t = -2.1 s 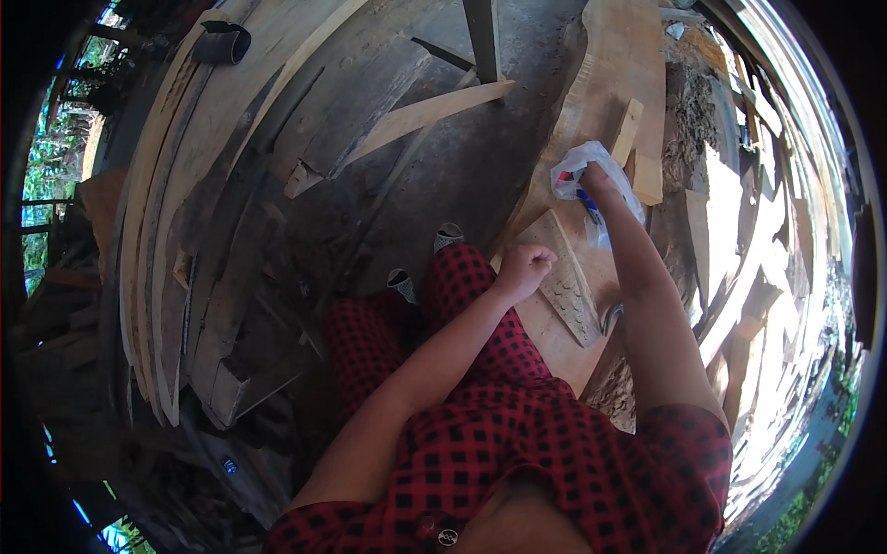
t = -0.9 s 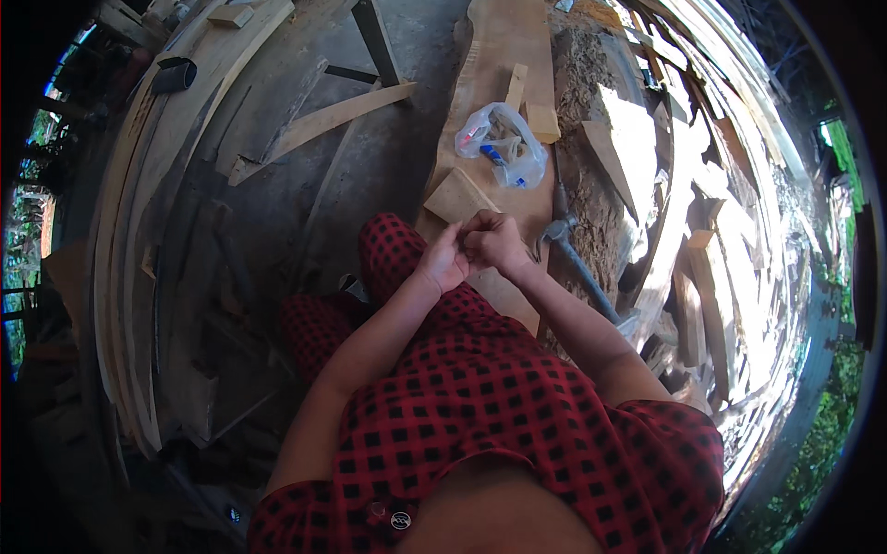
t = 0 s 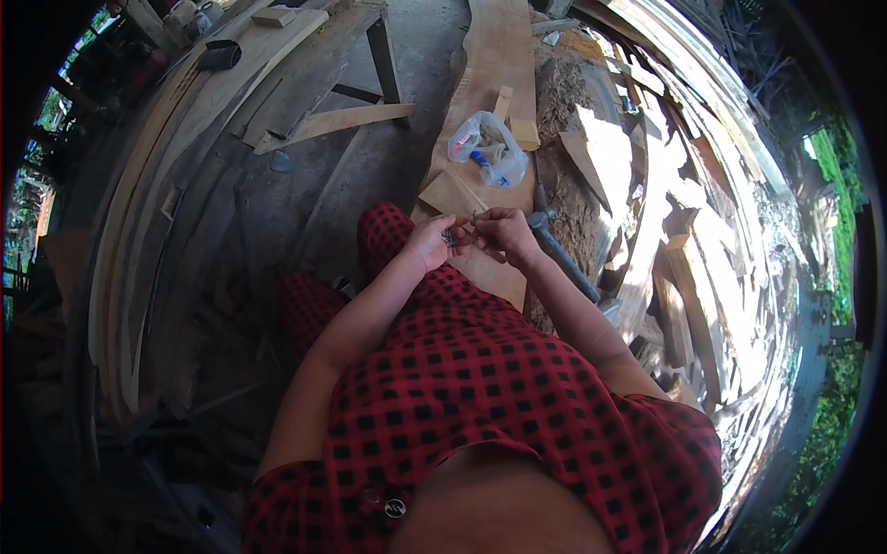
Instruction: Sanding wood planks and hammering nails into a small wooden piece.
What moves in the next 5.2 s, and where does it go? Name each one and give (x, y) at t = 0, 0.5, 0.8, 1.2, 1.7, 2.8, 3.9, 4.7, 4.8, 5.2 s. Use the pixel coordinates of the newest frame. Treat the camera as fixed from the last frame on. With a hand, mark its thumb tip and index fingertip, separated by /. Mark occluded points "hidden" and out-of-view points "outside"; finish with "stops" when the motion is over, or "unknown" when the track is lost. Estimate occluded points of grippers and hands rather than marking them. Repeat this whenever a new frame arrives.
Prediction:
claw hammer with blue-grey handle: (557, 249) (557, 249) (557, 249) (557, 249) (550, 245) (492, 205) (481, 184) (488, 174) (506, 184) (535, 236)
handful of small metal nails: (449, 238) (454, 234) hidden hidden hidden hidden hidden (441, 222) (436, 220) (431, 221)
left hand: (450, 214)/(463, 220) (463, 223)/(467, 221) (461, 218)/(463, 218) (458, 207)/(459, 208) (458, 218)/(457, 218) (462, 224)/(459, 221) (455, 220)/(455, 218) (444, 208)/(448, 210) (436, 205)/(442, 207) (430, 206)/(438, 208)
right hand: (477, 224)/(474, 223) (477, 222)/(479, 216) (461, 213)/(466, 199) (464, 199)/(467, 179) (552, 258)/(560, 237) (498, 219)/(497, 223) (495, 206)/(492, 211) (507, 204)/(507, 215) (516, 213)/(522, 219) (545, 257)/(553, 250)

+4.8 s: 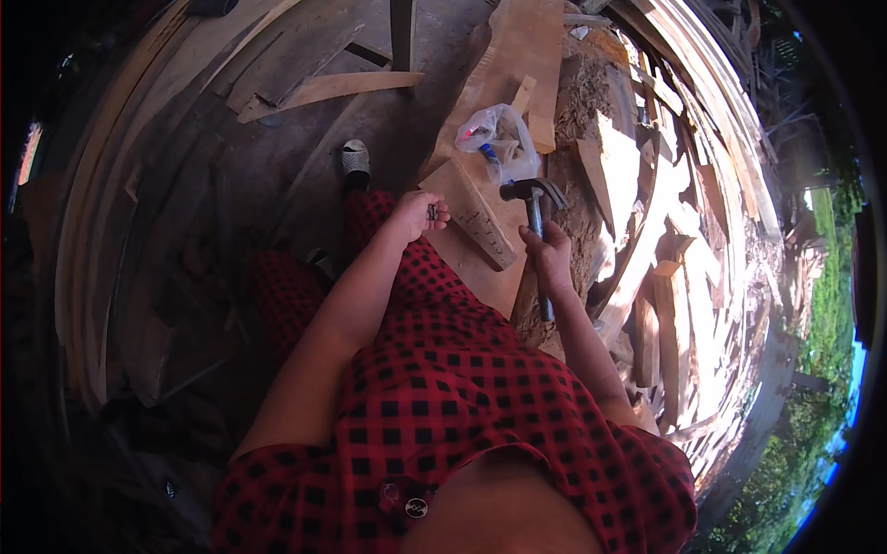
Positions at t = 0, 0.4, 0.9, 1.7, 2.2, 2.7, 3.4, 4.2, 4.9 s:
claw hammer with blue-grey handle: (535, 219) (544, 263) (556, 299) stops
handful of small metal nails: (432, 212) (428, 214) (426, 220) (426, 231) (431, 240) hidden hidden hidden hidden
left hand: (435, 196)/(441, 199) (429, 197)/(438, 200) (429, 206)/(437, 206) (429, 215)/(437, 214) (437, 225)/(449, 223) (442, 214)/(452, 218) (442, 216)/(448, 216) (446, 218)/(455, 219) (458, 227)/(462, 219)
right hand: (524, 228)/(529, 234) (540, 272)/(550, 265) (510, 261)/(528, 232) (484, 264)/(497, 240) (445, 243)/(441, 232) (457, 214)/(460, 220) (475, 213)/(480, 220) (470, 219)/(473, 214) (465, 221)/(472, 205)

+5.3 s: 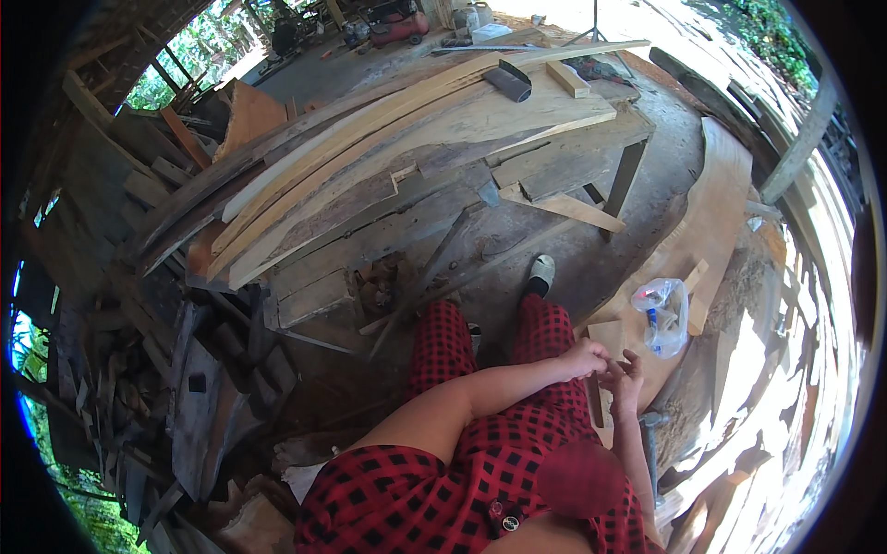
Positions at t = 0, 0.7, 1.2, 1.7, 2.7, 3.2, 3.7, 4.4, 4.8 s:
right hand: (612, 362)/(624, 352) (606, 363)/(619, 352) (610, 361)/(622, 351) (612, 362)/(623, 353) (612, 363)/(616, 357) (612, 363)/(615, 358) (641, 374)/(646, 369) (642, 445)/(658, 433) (642, 448)/(655, 441)

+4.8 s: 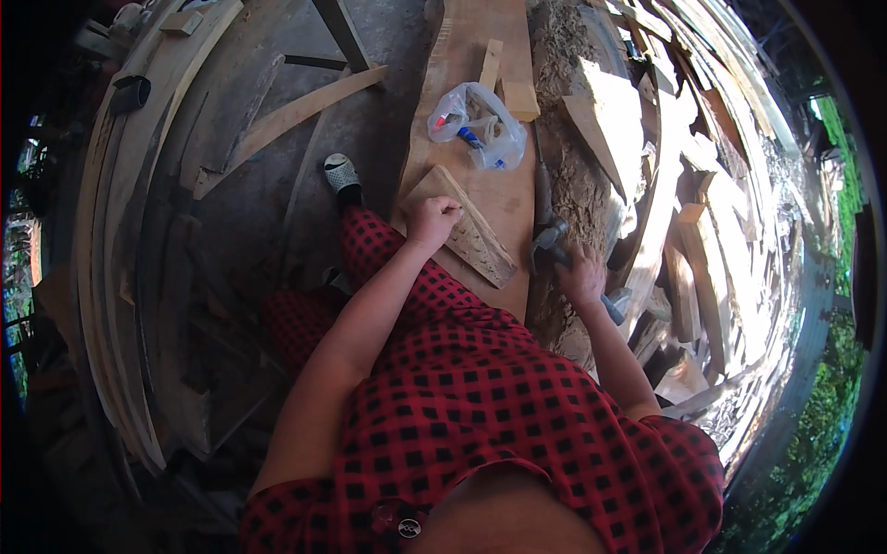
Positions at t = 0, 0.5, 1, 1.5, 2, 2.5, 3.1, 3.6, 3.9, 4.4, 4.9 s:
claw hammer with blue-grey handle: (564, 258) (562, 224) (488, 213) (486, 216) (489, 220) (485, 221) (542, 221) (532, 217) stops
left hand: (460, 210)/(457, 209) (462, 215)/(460, 212) (463, 217)/(459, 211) (462, 218)/(458, 212) (437, 203)/(439, 199) (423, 199)/(430, 195) (424, 205)/(430, 200) (424, 210)/(438, 208) (424, 210)/(436, 207) (424, 209)/(429, 207) (445, 220)/(444, 214)
right hand: (563, 266)/(572, 250) (559, 234)/(564, 232) (493, 218)/(496, 215) (492, 220)/(496, 212) (491, 228)/(495, 214) (484, 226)/(487, 210) (538, 229)/(547, 216) (502, 214)/(501, 209) (430, 232)/(432, 223) (452, 207)/(462, 210) (439, 213)/(451, 209)

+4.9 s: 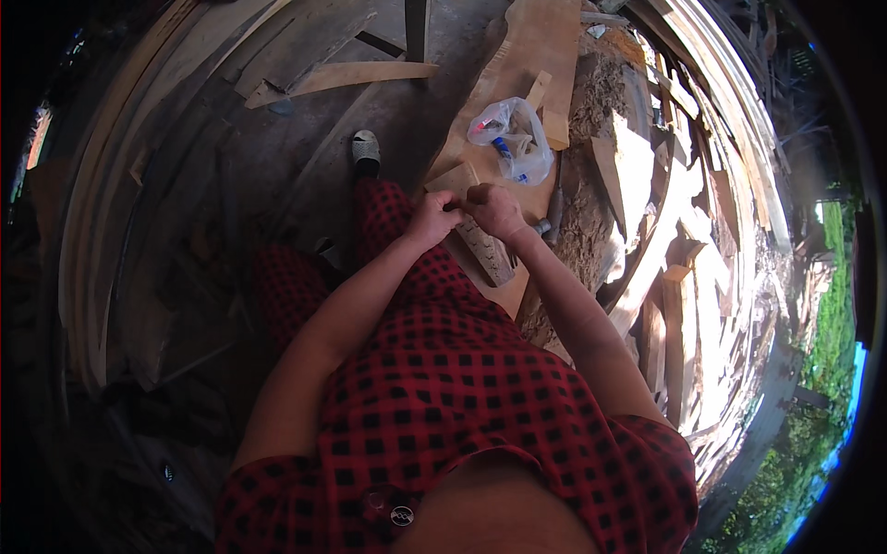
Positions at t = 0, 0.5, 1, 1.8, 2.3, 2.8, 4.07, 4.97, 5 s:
claw hammer with blue-grey handle: (545, 229) (543, 252) (541, 255) (542, 229) (497, 218) (501, 218) (508, 218) (498, 216) (499, 216)
right hand: (462, 204)/(473, 204) (542, 264)/(548, 251) (545, 274)/(551, 258) (543, 244)/(543, 246) (503, 228)/(501, 237) (506, 229)/(503, 239) (512, 230)/(509, 239) (500, 229)/(499, 237) (501, 229)/(500, 237)

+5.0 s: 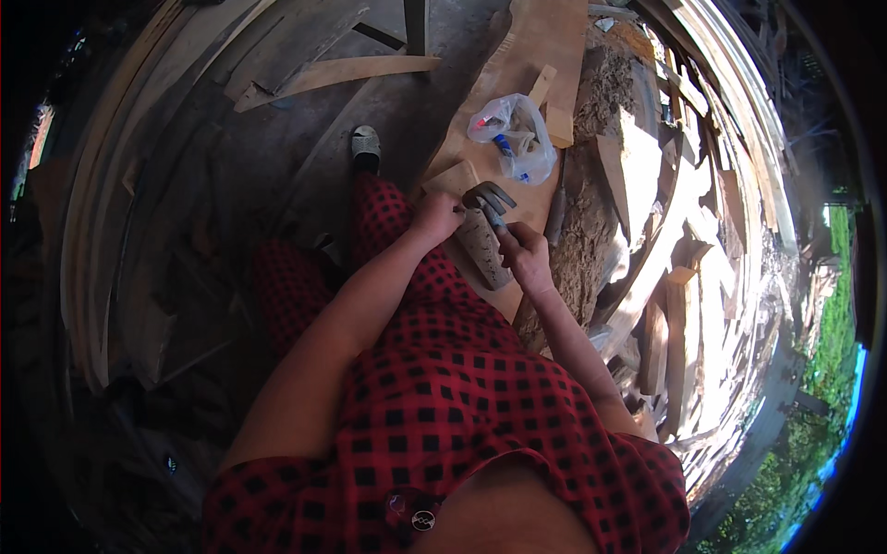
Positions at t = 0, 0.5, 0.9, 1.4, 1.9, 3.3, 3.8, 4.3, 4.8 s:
claw hammer with blue-grey handle: (496, 219) (495, 219) (490, 217) (496, 200) (492, 212) (526, 231) stops
handful of small metal nails: hidden hidden hidden (433, 205) (432, 205) (428, 221) (433, 240) (424, 244) hidden
left hand: (464, 215)/(460, 209) (464, 217)/(461, 211) (455, 211)/(454, 207) (434, 187)/(439, 187) (438, 182)/(437, 184) (449, 190)/(443, 203) (446, 213)/(447, 219) (437, 225)/(446, 227) (486, 237)/(489, 232)
right hand: (498, 232)/(497, 239) (499, 232)/(500, 239) (498, 225)/(496, 235) (498, 208)/(500, 220) (497, 219)/(498, 231) (521, 232)/(532, 229) (461, 237)/(460, 228) (494, 234)/(499, 233) (510, 236)/(514, 245)

